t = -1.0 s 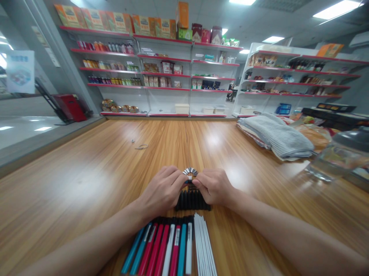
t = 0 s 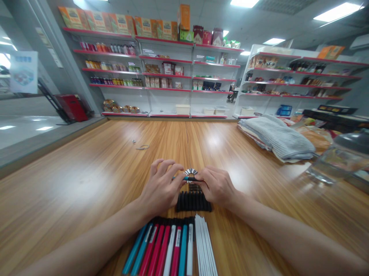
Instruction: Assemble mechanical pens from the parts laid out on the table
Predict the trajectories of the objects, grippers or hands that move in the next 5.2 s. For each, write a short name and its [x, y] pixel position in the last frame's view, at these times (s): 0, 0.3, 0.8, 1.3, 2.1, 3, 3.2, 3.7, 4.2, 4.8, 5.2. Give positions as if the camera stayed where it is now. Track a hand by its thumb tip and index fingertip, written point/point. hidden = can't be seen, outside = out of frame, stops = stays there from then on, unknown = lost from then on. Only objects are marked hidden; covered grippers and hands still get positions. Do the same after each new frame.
turquoise pen barrel: [186, 179] [185, 180] [187, 182] [186, 181] [184, 180] [164, 168] [161, 167] hidden hidden [186, 183] hidden
black pen grip section: [193, 179] [195, 180] [193, 182] [192, 183] [191, 179] [165, 156] [161, 154] [196, 180] [191, 182] [192, 182] [193, 180]
left hand: [183, 181]/[187, 178] [181, 180]/[182, 181] [185, 184]/[187, 182] [184, 187]/[182, 189] [182, 182]/[181, 184] [168, 161]/[169, 168] [167, 162]/[170, 166] [185, 186]/[185, 185] [185, 186]/[186, 185] stops
right hand: [198, 180]/[199, 181] [195, 184]/[199, 182] [193, 186]/[197, 182] [194, 185]/[194, 183] [195, 184]/[198, 180] [205, 169]/[204, 170] [204, 170]/[204, 170] [193, 184]/[195, 184] [194, 185]/[193, 183] stops

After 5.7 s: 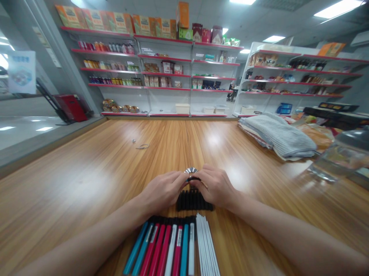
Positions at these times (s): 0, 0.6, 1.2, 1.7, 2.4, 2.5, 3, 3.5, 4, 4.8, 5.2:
black pen grip section: [194, 179] [194, 178] [211, 167] [212, 175] [215, 178] [215, 178] [217, 177] [213, 182] [208, 187] [201, 180] [198, 177]
small metal spring: hidden hidden hidden hidden [203, 186] [203, 186] [203, 177] [197, 178] [192, 178] hidden hidden
left hand: [186, 185]/[190, 181] [184, 182]/[185, 182] [182, 180]/[175, 184] [182, 181]/[175, 185] [181, 181]/[175, 184] [181, 181]/[175, 184] [183, 182]/[176, 186] [183, 182]/[176, 185] [184, 183]/[181, 185] stops
right hand: [194, 182]/[193, 179] [198, 182]/[192, 177] [208, 170]/[204, 171] [207, 185]/[209, 181] [207, 188]/[204, 186] [207, 188]/[204, 186] [206, 179]/[206, 179] [201, 180]/[201, 179] [198, 180]/[195, 179] [202, 174]/[199, 175] [197, 180]/[193, 178]

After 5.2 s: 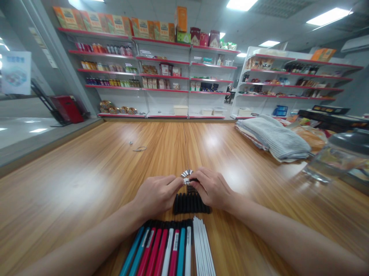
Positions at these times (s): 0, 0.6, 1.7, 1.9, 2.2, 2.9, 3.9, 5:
black pen grip section: [194, 180] [195, 177] [188, 180] [187, 181] [191, 181] [187, 182] [190, 186] [187, 187]
left hand: [177, 187]/[178, 188] [181, 186]/[188, 177] [181, 187]/[185, 183] [182, 186]/[185, 183] [181, 185]/[183, 184] [182, 187]/[183, 183] [182, 188]/[177, 191] [181, 191]/[182, 189]
right hand: [193, 183]/[190, 181] [194, 182]/[187, 175] [194, 183]/[191, 180] [194, 181]/[194, 181] [193, 185]/[190, 179] [194, 183]/[193, 182] [190, 191]/[189, 185] [191, 190]/[195, 190]

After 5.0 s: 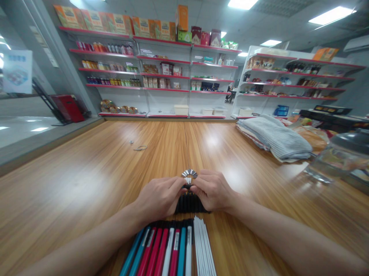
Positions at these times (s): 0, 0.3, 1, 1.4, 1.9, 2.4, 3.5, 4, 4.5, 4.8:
left hand: [182, 190]/[183, 188] [181, 191]/[180, 192] [181, 190]/[181, 189] [182, 191]/[181, 191] [181, 190]/[183, 188] [183, 192]/[187, 189] [183, 190]/[193, 169] [181, 187]/[179, 190] stops
right hand: [192, 190]/[196, 190] [192, 190]/[190, 186] [193, 189]/[189, 184] [192, 190]/[195, 190] [191, 190]/[188, 185] [191, 190]/[197, 192] [192, 192]/[191, 185] [193, 186]/[189, 183] [193, 185]/[193, 186] [191, 188]/[197, 190]

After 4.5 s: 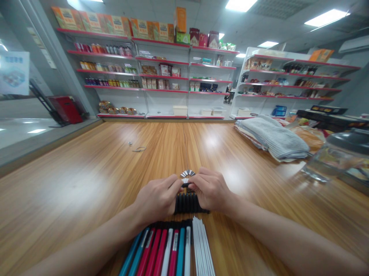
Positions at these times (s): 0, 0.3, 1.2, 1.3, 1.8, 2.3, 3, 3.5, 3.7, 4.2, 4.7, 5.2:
black pen grip section: [186, 185] [186, 187] [188, 187] [188, 187] [189, 184] [190, 184] [190, 184] [193, 177] [191, 179] [189, 183] [195, 173] [198, 174]
left hand: [179, 189]/[177, 193] [178, 191]/[178, 193] [177, 194]/[185, 188] [178, 194]/[184, 187] [181, 189]/[180, 185] [181, 190]/[180, 187] [181, 190]/[181, 186] [178, 183]/[175, 184] [177, 184]/[175, 186] [174, 187]/[175, 189] [177, 178]/[174, 179] [164, 168]/[174, 172]
right hand: [192, 185]/[192, 186] [190, 188]/[195, 190] [189, 192]/[196, 195] [189, 191]/[195, 193] [192, 188]/[192, 186] [191, 190]/[191, 186] [191, 189]/[189, 185] [194, 182]/[195, 182] [191, 183]/[188, 177] [191, 184]/[189, 184] [195, 176]/[198, 178] [198, 176]/[198, 179]

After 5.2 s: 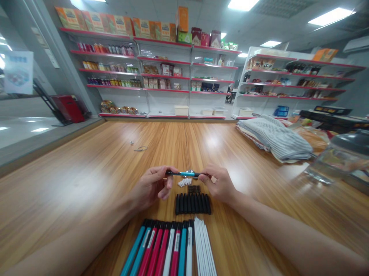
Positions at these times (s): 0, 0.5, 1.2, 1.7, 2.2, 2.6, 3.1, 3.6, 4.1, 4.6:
left hand: [167, 168]/[176, 172] [164, 171]/[170, 177] [162, 166]/[172, 170] [162, 167]/[169, 167] [167, 163]/[165, 169] [167, 165]/[164, 178] [164, 164]/[162, 178] [163, 165]/[158, 176] [163, 166]/[163, 173] [164, 166]/[167, 165]

